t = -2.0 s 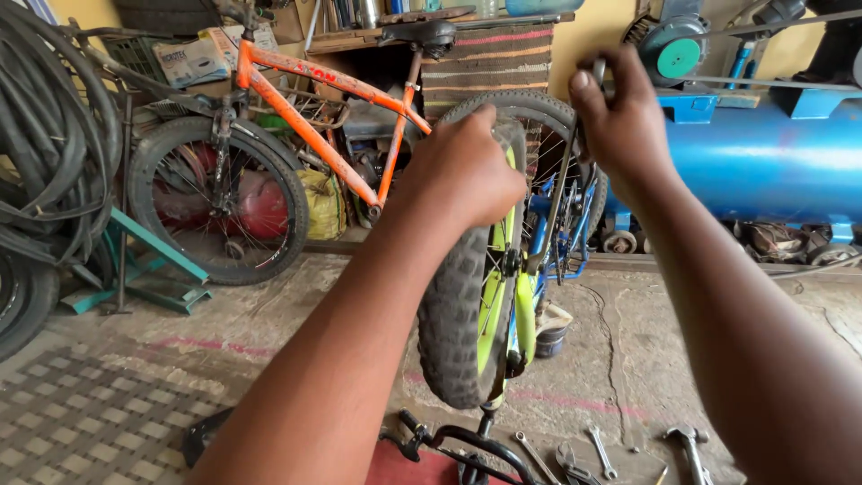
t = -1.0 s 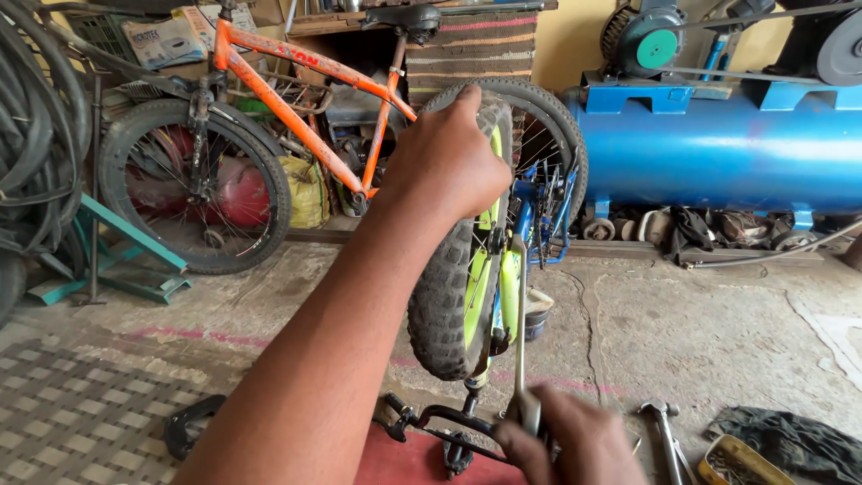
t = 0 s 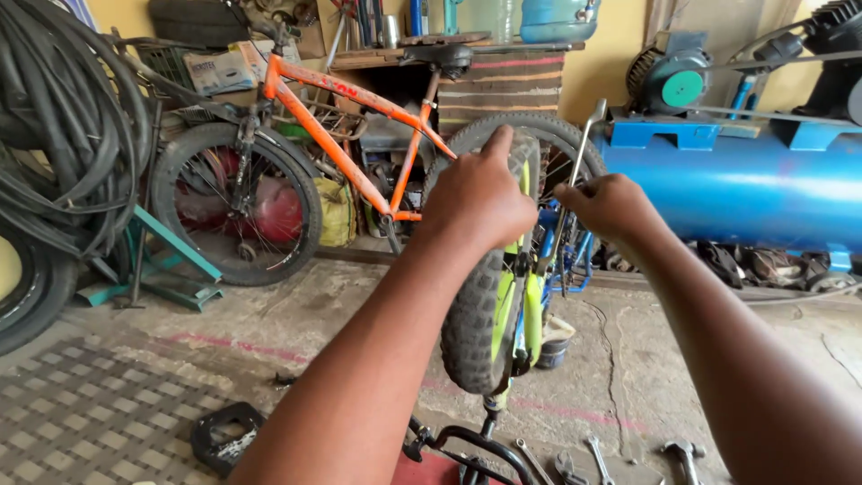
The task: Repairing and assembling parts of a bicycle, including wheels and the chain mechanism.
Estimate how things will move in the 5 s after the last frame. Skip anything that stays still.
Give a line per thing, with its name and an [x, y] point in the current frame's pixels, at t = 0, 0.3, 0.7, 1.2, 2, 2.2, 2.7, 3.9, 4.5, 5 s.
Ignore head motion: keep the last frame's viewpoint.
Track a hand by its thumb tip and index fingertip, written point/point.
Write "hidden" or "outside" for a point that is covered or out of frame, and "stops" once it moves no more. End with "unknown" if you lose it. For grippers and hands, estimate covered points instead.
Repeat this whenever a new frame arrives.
long steel ring spanner: [574, 182] [619, 156] [584, 319] [561, 269] [554, 289] [555, 296] [616, 287] [410, 296] [429, 299] [445, 316]
small blue and neon-green bicycle: [525, 287] [537, 291] [535, 293] [531, 295] [531, 296] [530, 298] [524, 302] [450, 302] [442, 296] [439, 304]
left hand: [509, 205]/[497, 122] [511, 203]/[499, 117] [514, 200]/[496, 125] [525, 200]/[501, 128] [519, 204]/[498, 135] [518, 206]/[495, 135] [535, 203]/[486, 141] [386, 344]/[392, 337] [412, 353]/[413, 350] [434, 356]/[435, 354]
right hand: [559, 185]/[590, 209] [619, 185]/[628, 201] [586, 316]/[572, 326] [566, 268]/[559, 266] [552, 289]/[552, 280] [551, 301]/[557, 325] [624, 277]/[597, 289] [481, 198]/[536, 136] [459, 204]/[518, 134] [459, 202]/[510, 137]

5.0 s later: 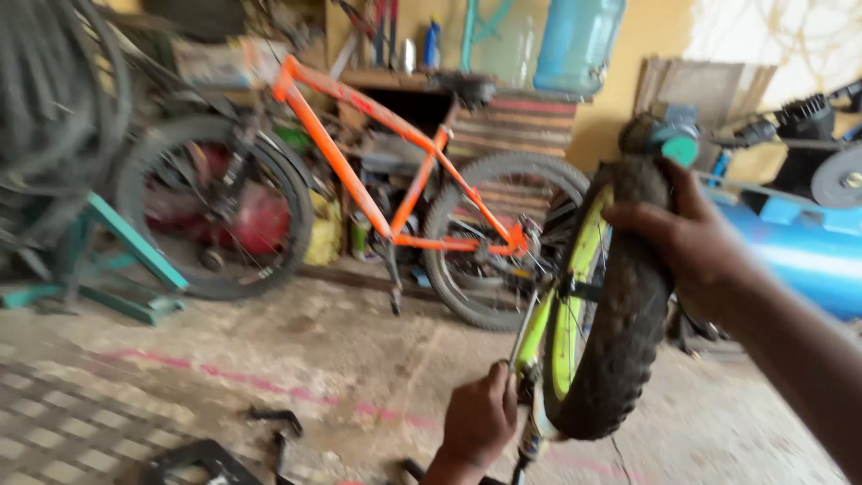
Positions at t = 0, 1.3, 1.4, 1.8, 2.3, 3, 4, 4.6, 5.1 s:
long steel ring spanner: [521, 334] [617, 305] [613, 303] [616, 303] [602, 307] outside hidden hidden hidden
small blue and neon-green bicycle: [566, 317] [663, 306] [662, 308] [662, 311] [663, 302] [708, 374] [546, 328] [561, 322] [559, 317]
left hand: [510, 377]/[507, 375] [652, 207]/[604, 144] [652, 208]/[604, 145] [654, 212]/[605, 148] [659, 212]/[612, 150] [786, 239]/[729, 190] [504, 301]/[503, 295] [532, 265]/[529, 272] [528, 292]/[525, 299]
right hand: [610, 210]/[645, 154] [626, 308]/[611, 314] [623, 307]/[611, 312] [620, 303]/[604, 309] [609, 308]/[602, 312] outside/[796, 150] [596, 200]/[588, 174] [599, 203]/[622, 157] [607, 208]/[647, 163]

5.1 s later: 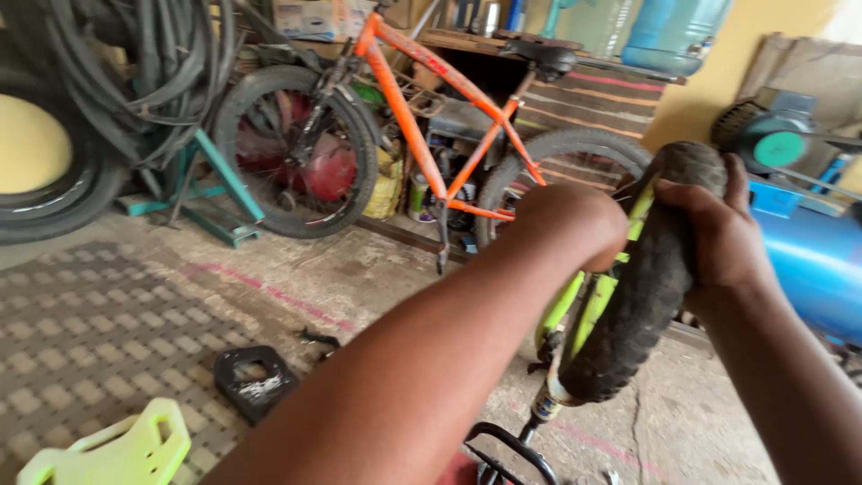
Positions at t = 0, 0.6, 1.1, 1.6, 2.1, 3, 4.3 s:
long steel ring spanner: hidden [613, 282] [793, 182] outside [690, 446] [652, 466] hidden
small blue and neon-green bicycle: [593, 296] [629, 310] [724, 328] [783, 348] [668, 318] [669, 329] [585, 294]
left hand: [563, 266]/[560, 273] [535, 302]/[533, 299] [573, 221]/[554, 231] [861, 309]/[836, 275] [708, 339]/[661, 306] [707, 322]/[688, 295] [611, 335]/[595, 308]
right hand: [664, 189]/[723, 147] [683, 180]/[719, 146] [755, 229]/[717, 201] [846, 246]/[828, 247] [651, 434]/[648, 437] [633, 476]/[634, 481] [619, 290]/[627, 279]

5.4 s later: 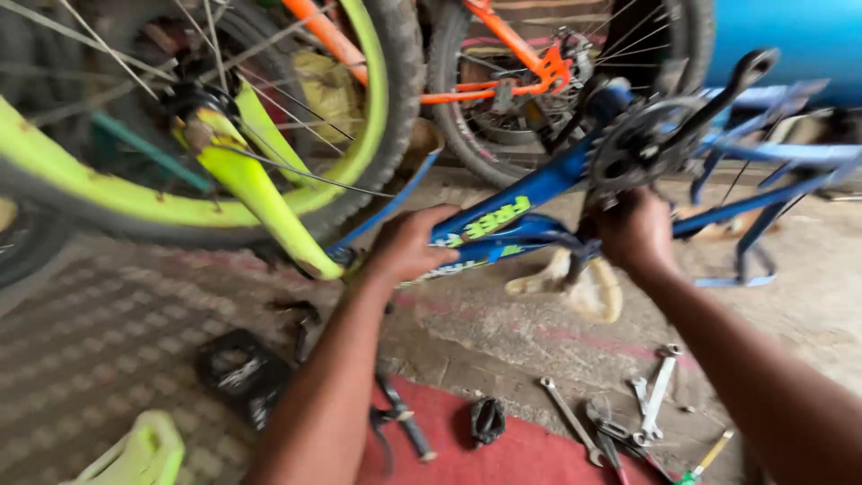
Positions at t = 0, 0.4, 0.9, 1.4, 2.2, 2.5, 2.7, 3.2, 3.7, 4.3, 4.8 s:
small blue and neon-green bicycle: [505, 226] [451, 227] [399, 209] [389, 211] [382, 196] [388, 189] [385, 186] [389, 197] [419, 205] [426, 210] [453, 206]
left hand: [452, 258]/[455, 212] [407, 249]/[414, 209] [468, 263]/[436, 233] [469, 223]/[484, 212] [468, 190]/[468, 195] [469, 183]/[473, 187] [471, 183]/[472, 189] [482, 193]/[484, 197] [505, 205]/[503, 205] [512, 219]/[504, 220] [355, 229]/[348, 241]
right hand: [595, 202]/[600, 199] [532, 231]/[538, 234] [485, 213]/[491, 213] [445, 207]/[465, 208] [589, 327]/[599, 318] [598, 260]/[608, 251] [591, 264]/[596, 260] [539, 349]/[548, 345] [594, 392]/[617, 358] [668, 446]/[678, 425] [694, 359]/[703, 359]

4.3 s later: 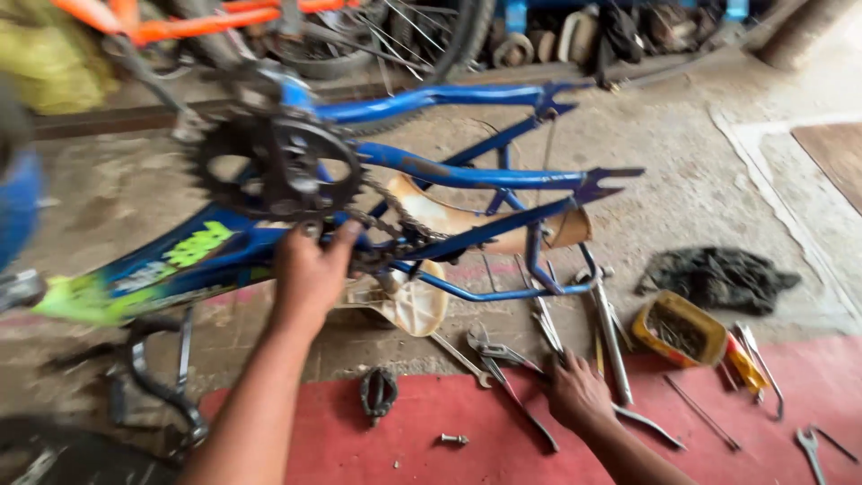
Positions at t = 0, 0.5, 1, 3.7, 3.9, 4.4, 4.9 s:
left hand: [357, 226]/[349, 226] [144, 285]/[143, 299] outside outside outside outside unknown
right hand: [548, 384]/[552, 362] [554, 296]/[560, 294] unknown

